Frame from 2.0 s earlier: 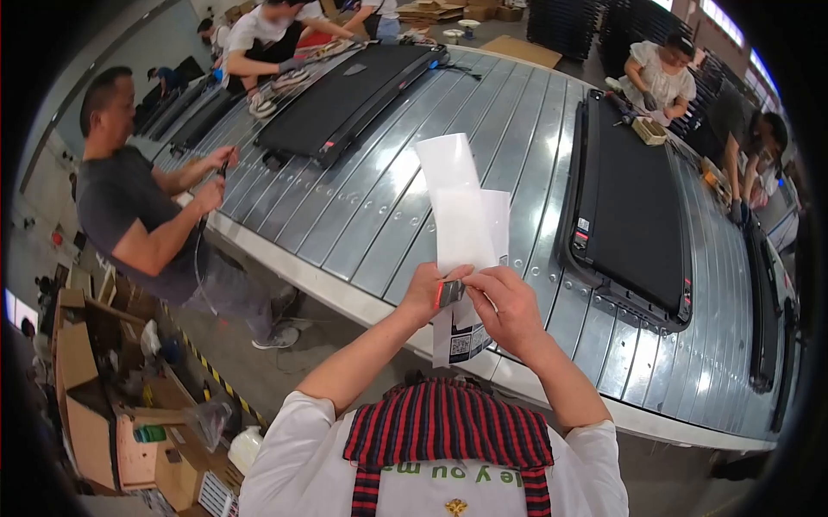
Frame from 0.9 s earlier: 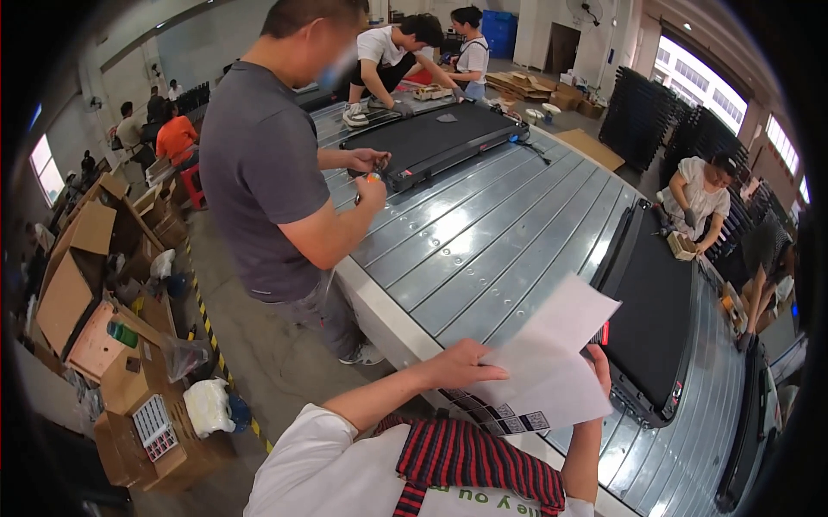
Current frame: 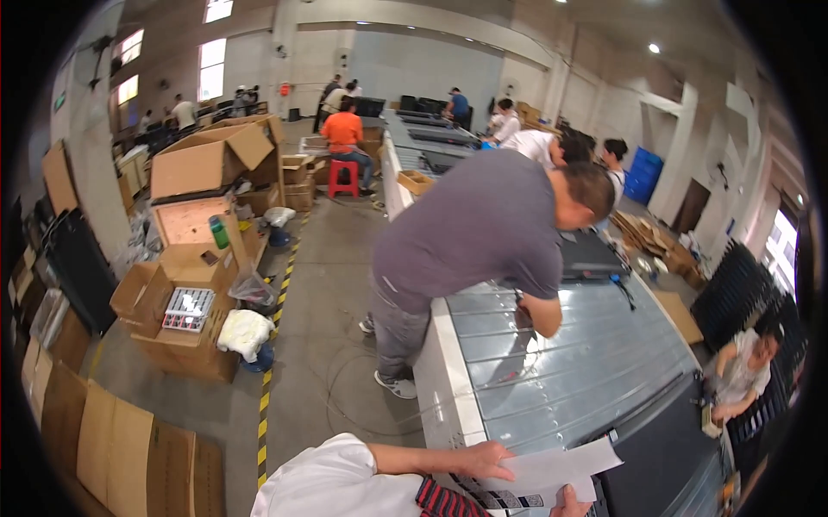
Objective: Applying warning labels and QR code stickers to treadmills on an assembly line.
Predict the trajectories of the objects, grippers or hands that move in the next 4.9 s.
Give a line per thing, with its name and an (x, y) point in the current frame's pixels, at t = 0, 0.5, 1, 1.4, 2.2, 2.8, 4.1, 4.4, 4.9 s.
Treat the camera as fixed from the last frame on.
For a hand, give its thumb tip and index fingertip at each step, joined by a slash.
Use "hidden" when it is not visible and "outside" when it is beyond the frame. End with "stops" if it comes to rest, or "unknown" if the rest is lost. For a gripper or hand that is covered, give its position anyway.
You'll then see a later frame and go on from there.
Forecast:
white backing sheet with QR code stickers: (537, 489) (398, 458) (393, 477) (463, 477) (543, 485) (524, 468) (471, 382) (487, 365) (493, 356)
blank white backing strip: (556, 465) (396, 431) (407, 462) (464, 469) (549, 485) (534, 469) (480, 385) (494, 368) (500, 360)
red and black warning label: (521, 441) (440, 414) (462, 443) (505, 453) (562, 461) (547, 447) (495, 367) (510, 348) (518, 350)
left hand: (510, 478)/(511, 470) (367, 453)/(373, 446) (367, 468)/(368, 462) (430, 465)/(434, 460) (508, 470)/(517, 467) (499, 453)/(506, 453) (457, 370)/(459, 372) (473, 350)/(473, 354) (481, 335)/(485, 340)
right hand: (567, 487)/(577, 476) (421, 450)/(437, 429) (442, 475)/(464, 455) (488, 494)/(507, 464) (551, 490)/(564, 469) (539, 473)/(549, 455) (480, 383)/(495, 374) (494, 366)/(508, 356) (501, 360)/(514, 357)

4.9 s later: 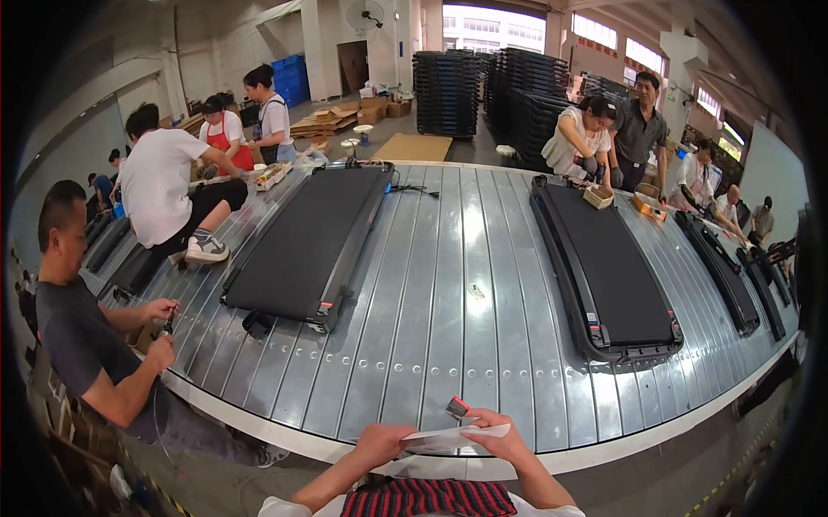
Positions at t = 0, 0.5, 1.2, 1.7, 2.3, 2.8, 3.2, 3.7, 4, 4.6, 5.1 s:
white backing sheet with QR code stickers: (450, 439) (345, 405) (314, 385) (313, 351) (313, 342) (312, 340) (312, 338) (313, 338) (315, 341) (313, 342) (295, 314)
blank white backing strip: (459, 433) (355, 397) (331, 373) (327, 340) (324, 335) (325, 332) (326, 330) (332, 327) (333, 330) (334, 332) (283, 285)
red and black warning label: (458, 407) (370, 376) (387, 353) (351, 307) (345, 305) (346, 305) (347, 305) (347, 303) (350, 307) (350, 307) (343, 297)
left hand: (408, 438)/(416, 435) (318, 403)/(319, 403) (314, 372)/(313, 372) (313, 339)/(313, 338) (313, 331)/(314, 331) (314, 329)/(315, 328) (314, 325)/(317, 325) (324, 324)/(324, 322) (326, 329)/(327, 325) (325, 331)/(326, 326) (277, 304)/(286, 307)
right hand: (465, 436)/(465, 416) (373, 404)/(377, 385) (394, 358)/(397, 363) (355, 305)/(356, 309) (347, 302)/(350, 305) (348, 302)/(351, 306) (349, 302)/(351, 306) (350, 302)/(351, 305) (352, 306)/(354, 309) (343, 309)/(367, 310) (353, 302)/(359, 313)

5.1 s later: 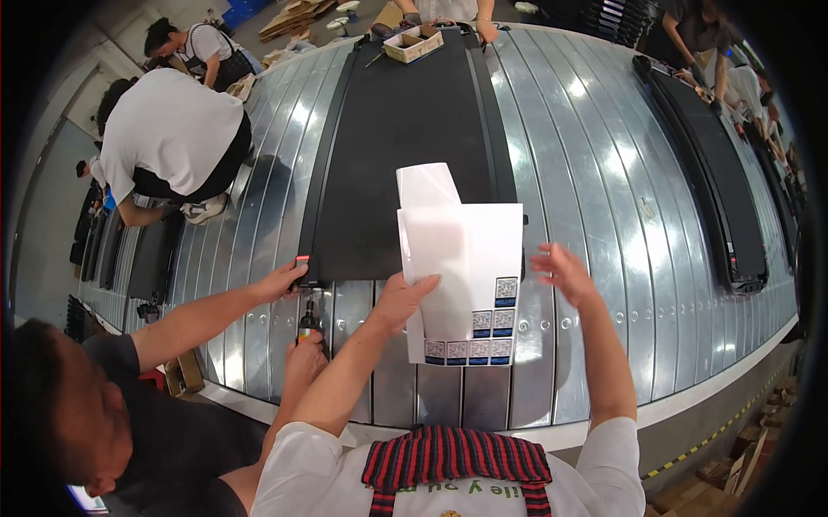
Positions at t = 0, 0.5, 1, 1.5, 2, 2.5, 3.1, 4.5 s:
white backing sheet with QR code stickers: (471, 284) (485, 354) (487, 415) (535, 438) (533, 377) (547, 367) (487, 359) (467, 386)
blank white backing strip: (431, 239) (436, 300) (461, 375) (497, 415) (457, 375) (538, 327) (502, 315) (463, 368)
QR code sticker: (506, 292) (524, 371) (542, 424) (556, 475) (622, 411) (495, 443) hidden (503, 360)
left hand: (437, 279)/(442, 271) (441, 360)/(454, 330) (454, 439)/(483, 408) (496, 478)/(527, 432) (484, 412)/(476, 373) (520, 389)/(520, 379) (466, 376)/(465, 355) (429, 407)/(429, 388)
right hand: (552, 246)/(539, 250) (518, 350)/(516, 330) (513, 431)/(524, 404) (571, 441)/(565, 425) (637, 408)/(628, 405) (518, 450)/(521, 445) (469, 428)/(463, 428) (535, 382)/(586, 312)

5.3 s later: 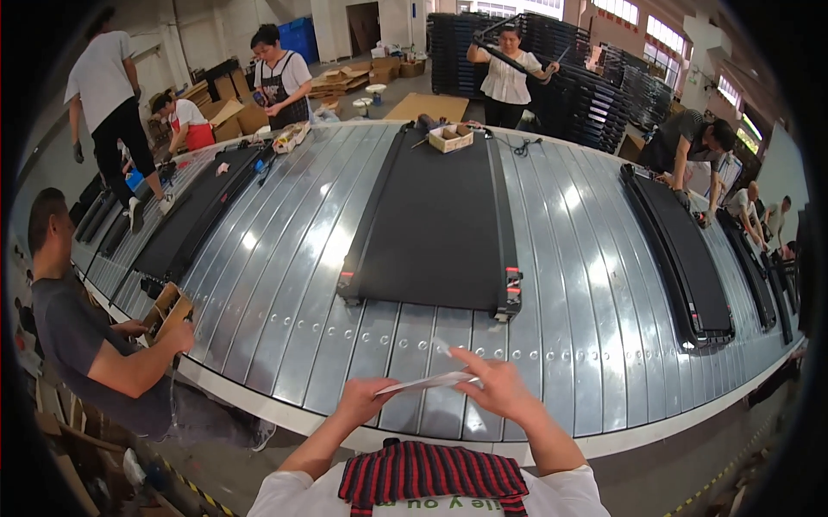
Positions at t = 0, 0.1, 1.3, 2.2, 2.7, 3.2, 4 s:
white backing sheet with QR code stickers: (430, 384) (407, 384) (325, 380) (326, 369) (325, 363) (327, 374) (332, 325)
blank white backing strip: (430, 380) (407, 381) (326, 378) (327, 367) (326, 361) (328, 373) (327, 316)
QR code sticker: (442, 346) (426, 349) (366, 319) (407, 235) (419, 214) (400, 284) (363, 269)
black U-shaped treadmill handlebar: hidden hidden (341, 152) (341, 152) (406, 211) (389, 282) (390, 297)
left hand: (396, 391)/(398, 384) (379, 387)/(383, 379) (299, 375)/(305, 373) (298, 363)/(305, 360) (296, 354)/(306, 349) (297, 358)/(306, 358) (319, 310)/(320, 310)
right hand: (459, 387)/(453, 352) (440, 391)/(435, 356) (352, 354)/(369, 332) (405, 278)/(408, 241) (432, 252)/(423, 217) (411, 322)/(402, 286) (368, 269)/(370, 272)

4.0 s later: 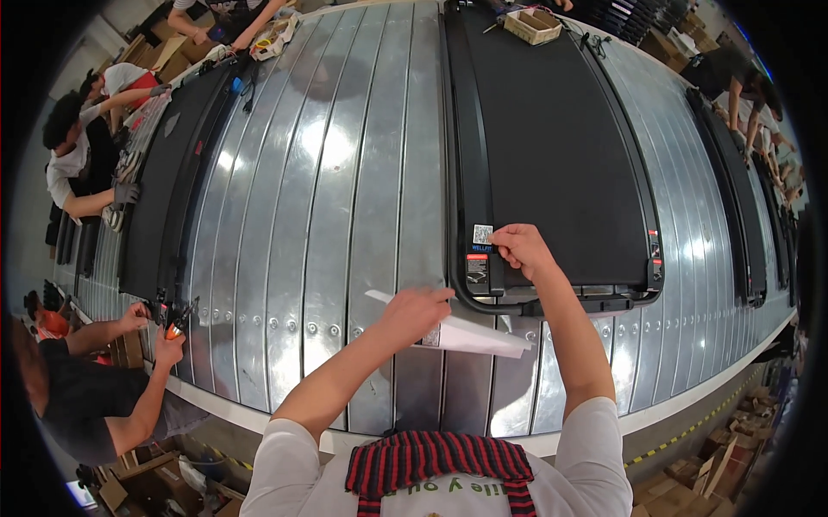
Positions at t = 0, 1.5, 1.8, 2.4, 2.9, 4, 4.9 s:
white backing sheet with QR code stickers: (463, 337) (463, 318) (465, 318) (455, 316) (455, 314) (449, 313) (299, 296)
blank white backing strip: (450, 323) (454, 299) (457, 296) (445, 296) (446, 292) (453, 295) (268, 288)
QR code sticker: (483, 238) (475, 238) (474, 238) (476, 239) (475, 239) (476, 239) (453, 252)
left hand: (435, 316)/(435, 315) (442, 290)/(440, 288) (445, 286)/(442, 284) (430, 286)/(430, 286) (432, 281)/(431, 281) (443, 281)/(442, 279) (263, 320)/(278, 311)
right hand: (491, 237)/(495, 242) (487, 237)/(488, 241) (486, 237)/(487, 240) (486, 237)/(488, 241) (487, 237)/(488, 241) (489, 240)/(492, 240) (396, 321)/(388, 318)

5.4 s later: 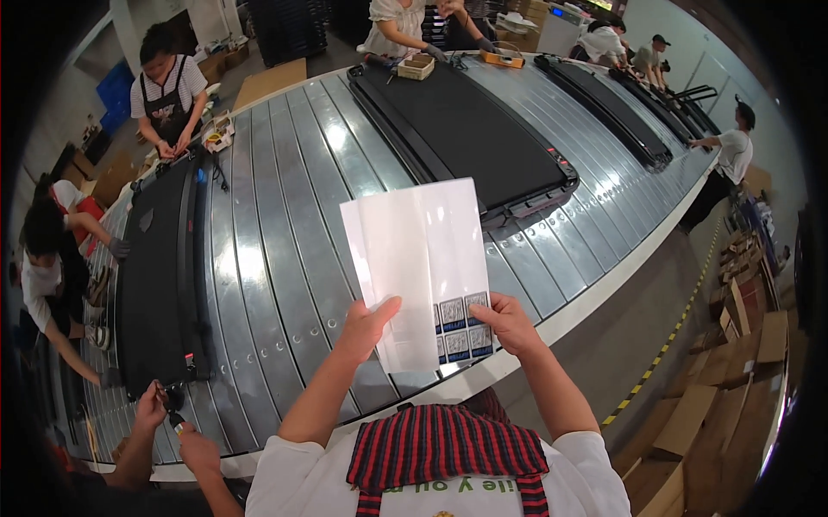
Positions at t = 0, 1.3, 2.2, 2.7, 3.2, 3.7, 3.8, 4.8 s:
white backing sheet with QR code stickers: (435, 275) (456, 490) outside outside outside outside outside outside
blank white backing strip: (393, 282) outside hidden hidden hidden hidden hidden hidden
left hand: (398, 299)/(404, 296) outside unknown
right hand: (474, 307)/(465, 305) (461, 470)/(457, 464) outside outside outside outside outside outside

